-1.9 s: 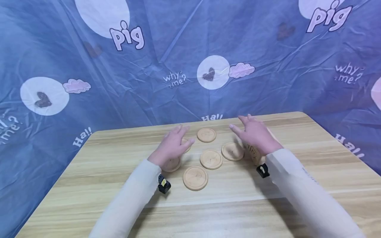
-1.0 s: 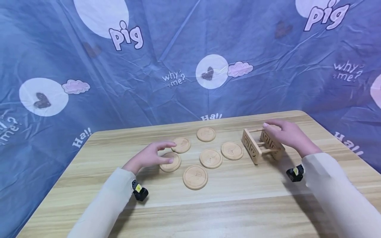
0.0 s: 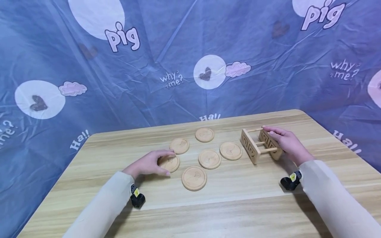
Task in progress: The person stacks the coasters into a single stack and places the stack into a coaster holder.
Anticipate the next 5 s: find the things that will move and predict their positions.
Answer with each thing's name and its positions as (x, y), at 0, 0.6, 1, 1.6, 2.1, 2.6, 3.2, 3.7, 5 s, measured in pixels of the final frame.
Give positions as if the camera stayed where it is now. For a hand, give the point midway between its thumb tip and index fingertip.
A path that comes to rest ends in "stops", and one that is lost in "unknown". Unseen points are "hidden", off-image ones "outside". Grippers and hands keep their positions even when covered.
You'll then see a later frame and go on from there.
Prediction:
round wooden coaster: (169, 163) (169, 163) (169, 163) (170, 164) (172, 165) (177, 166) (185, 170) (192, 175) (194, 178)
left hand: (176, 165) (175, 165) (176, 164) (177, 165) (179, 166) (183, 167) (192, 172) (198, 177) (200, 180)

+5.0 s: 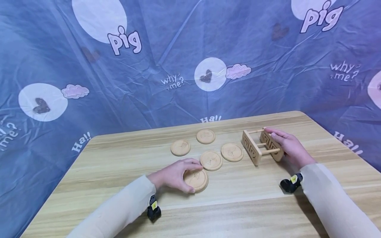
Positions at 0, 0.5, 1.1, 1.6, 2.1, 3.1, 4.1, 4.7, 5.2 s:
round wooden coaster: (180, 147) (180, 147) (180, 147) (180, 147) (180, 147) (182, 147) (183, 149) (184, 152) (184, 155)
left hand: (202, 181) (203, 182) (199, 170) (193, 156) (187, 148) (188, 147) (190, 149) (190, 152) (192, 156)

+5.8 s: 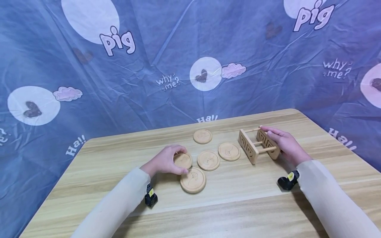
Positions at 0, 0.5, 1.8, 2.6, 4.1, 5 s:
round wooden coaster: (182, 161) (185, 167) (193, 178) stops
left hand: (191, 164) (194, 169) (201, 181) (201, 182) (216, 157) (218, 160)

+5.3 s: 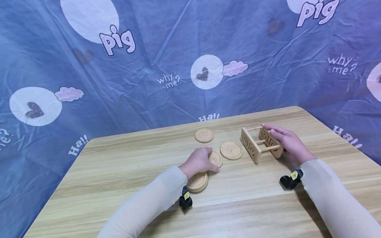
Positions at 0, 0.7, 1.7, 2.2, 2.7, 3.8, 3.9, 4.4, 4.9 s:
round wooden coaster: (213, 159) (212, 153) (202, 160) (199, 166) (195, 172) stops
left hand: (220, 160) (220, 154) (210, 161) (207, 167) (204, 173) (203, 171) (204, 166) (224, 141) (230, 128)

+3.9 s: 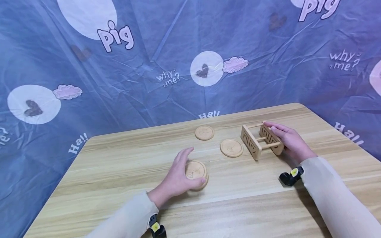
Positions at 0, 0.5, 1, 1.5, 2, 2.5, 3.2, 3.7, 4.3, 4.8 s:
round wooden coaster: (232, 147) (232, 147) (232, 147) (232, 147) (232, 147) (232, 147) (232, 145) (232, 146) (231, 145) (241, 136)
left hand: (204, 164) (224, 139) (230, 125) (238, 131) (238, 143) (237, 144) (238, 142) (240, 144) (237, 142) (251, 134)

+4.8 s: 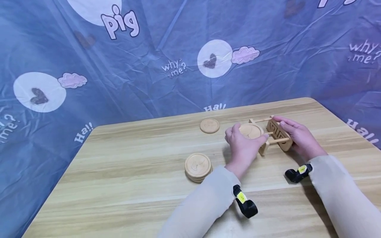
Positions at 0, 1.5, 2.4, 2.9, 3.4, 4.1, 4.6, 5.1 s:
round wooden coaster: (250, 132) (200, 160) (197, 165) stops
left hand: (260, 130) (210, 159) (206, 166) unknown

